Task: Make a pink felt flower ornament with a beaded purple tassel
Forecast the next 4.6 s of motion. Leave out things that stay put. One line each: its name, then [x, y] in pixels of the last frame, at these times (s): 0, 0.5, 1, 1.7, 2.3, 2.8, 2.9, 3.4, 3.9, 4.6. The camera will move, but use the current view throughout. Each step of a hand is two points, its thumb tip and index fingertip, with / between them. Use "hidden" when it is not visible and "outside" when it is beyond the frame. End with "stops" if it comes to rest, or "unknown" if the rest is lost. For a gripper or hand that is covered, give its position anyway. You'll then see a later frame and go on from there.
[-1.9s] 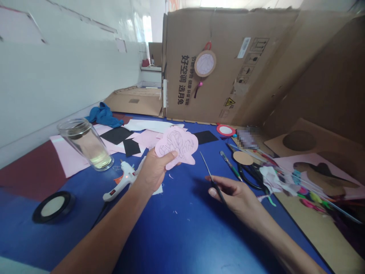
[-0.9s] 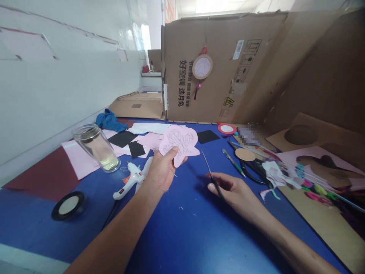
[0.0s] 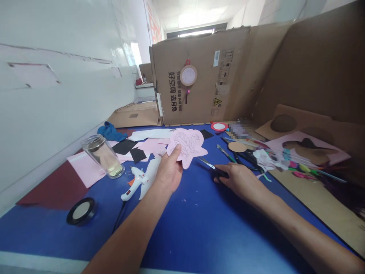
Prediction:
pink felt flower ornament with yellow bead: [186, 145] [184, 143] [190, 147] [189, 147] [187, 147] [191, 150] stops
black-handled scissors: [217, 170] [209, 176] [215, 178] stops
left hand: [182, 143]/[181, 137] [179, 143]/[180, 137] [191, 150]/[188, 141] [190, 150]/[186, 141] [189, 150]/[185, 140] [194, 151]/[191, 145] [194, 151]/[191, 145] [194, 152]/[191, 149] [195, 152]/[191, 147] [191, 150]/[190, 146]
right hand: [218, 176]/[213, 172] [206, 171]/[202, 163] [192, 159]/[195, 163] [198, 158]/[202, 164] [197, 161]/[199, 163] [197, 159]/[201, 164] [197, 159]/[200, 164] stops

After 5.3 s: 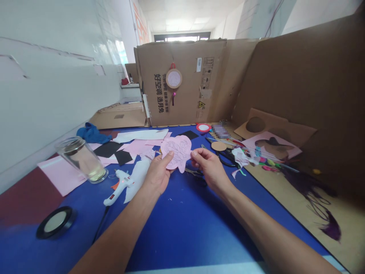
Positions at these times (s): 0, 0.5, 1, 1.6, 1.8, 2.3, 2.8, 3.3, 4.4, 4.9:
pink felt flower ornament with yellow bead: [176, 152] [182, 154] [185, 156] [191, 157] [190, 163] [187, 160] [188, 160] [186, 159] [178, 153] [177, 151]
left hand: [177, 150]/[176, 148] [182, 155]/[184, 155] [187, 161]/[190, 160] [185, 163]/[179, 174] [178, 153]/[174, 152] [185, 162]/[184, 161] [188, 163]/[186, 160] [186, 161]/[185, 160] [178, 155]/[177, 153] [179, 153]/[176, 150]
right hand: [190, 152]/[193, 157] [195, 148]/[198, 155] [194, 149]/[197, 153] [197, 146]/[199, 150] [193, 151]/[195, 154] [204, 139]/[196, 148] [194, 150]/[197, 154] [208, 139]/[200, 148] [199, 153]/[199, 150] [188, 156]/[191, 142]

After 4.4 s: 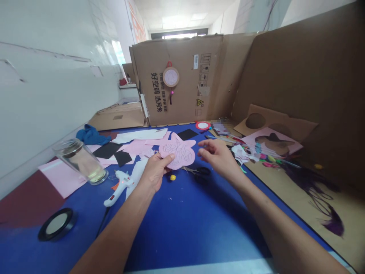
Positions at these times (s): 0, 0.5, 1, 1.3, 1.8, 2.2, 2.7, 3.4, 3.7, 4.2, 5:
pink felt flower ornament with yellow bead: [177, 152] [176, 150] [179, 153] [178, 157] [179, 158] [182, 161] [184, 163] [170, 153] [170, 152] [177, 158] [178, 164]
black-handled scissors: [198, 171] [198, 171] [198, 171] [198, 171] [198, 171] [198, 171] [198, 171] [195, 172] [193, 169] [186, 177] [217, 164]
left hand: [177, 154]/[176, 153] [177, 152]/[175, 149] [182, 155]/[178, 151] [181, 155]/[178, 150] [182, 156]/[179, 152] [186, 159]/[183, 155] [187, 161]/[185, 158] [170, 150]/[168, 148] [169, 149]/[168, 147] [176, 153]/[177, 149] [178, 160]/[177, 159]
right hand: [198, 151]/[198, 149] [187, 155]/[190, 140] [186, 148]/[189, 136] [187, 150]/[188, 140] [184, 156]/[187, 137] [190, 150]/[190, 139] [197, 142]/[199, 133] [201, 178]/[195, 173] [198, 175]/[192, 169] [186, 180]/[185, 181] [220, 174]/[212, 168]

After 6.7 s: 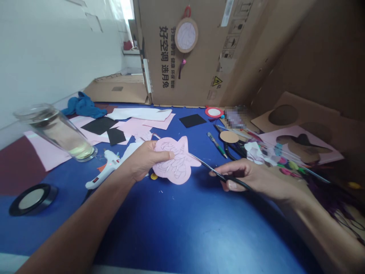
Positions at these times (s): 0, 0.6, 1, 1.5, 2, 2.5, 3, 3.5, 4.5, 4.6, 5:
left hand: [177, 156]/[175, 156] [177, 157]/[175, 155] [176, 157]/[176, 156] [177, 157]/[174, 157] [176, 157]/[173, 157] [176, 157]/[174, 157] [177, 157]/[175, 156] [177, 157]/[177, 155] [179, 155]/[179, 154] [180, 155]/[180, 153] [181, 152]/[182, 150]
right hand: [221, 187]/[209, 178] [219, 185]/[207, 176] [220, 186]/[208, 178] [220, 188]/[206, 179] [219, 188]/[206, 178] [219, 188]/[206, 178] [218, 187]/[206, 177] [219, 187]/[206, 178] [217, 185]/[206, 177] [217, 184]/[206, 177] [216, 179]/[205, 171]

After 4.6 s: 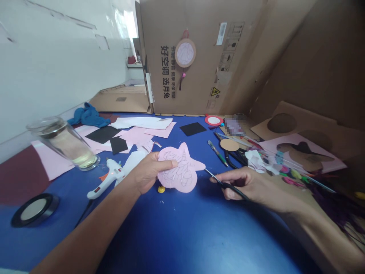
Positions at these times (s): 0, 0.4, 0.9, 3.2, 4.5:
pink felt flower ornament with yellow bead: [179, 168] [180, 166] [184, 168] hidden [173, 151]
black-handled scissors: [221, 183] [218, 179] [217, 180] [217, 176] [216, 170]
right hand: [218, 194]/[208, 187] [217, 189]/[207, 180] [216, 192]/[206, 184] [214, 183]/[206, 176] [213, 177]/[208, 172]

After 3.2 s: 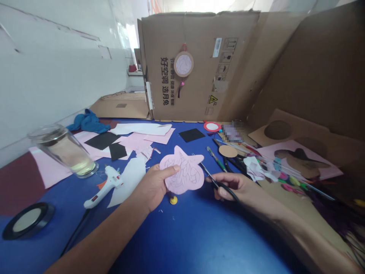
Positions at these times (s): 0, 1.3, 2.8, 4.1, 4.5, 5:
black-handled scissors: [217, 183] [215, 178] [215, 176] [216, 174] [207, 176] hidden
right hand: [214, 191]/[206, 183] [213, 184]/[208, 179] [212, 184]/[207, 177] [214, 182]/[210, 172] [211, 185]/[206, 179] [178, 181]/[185, 186]

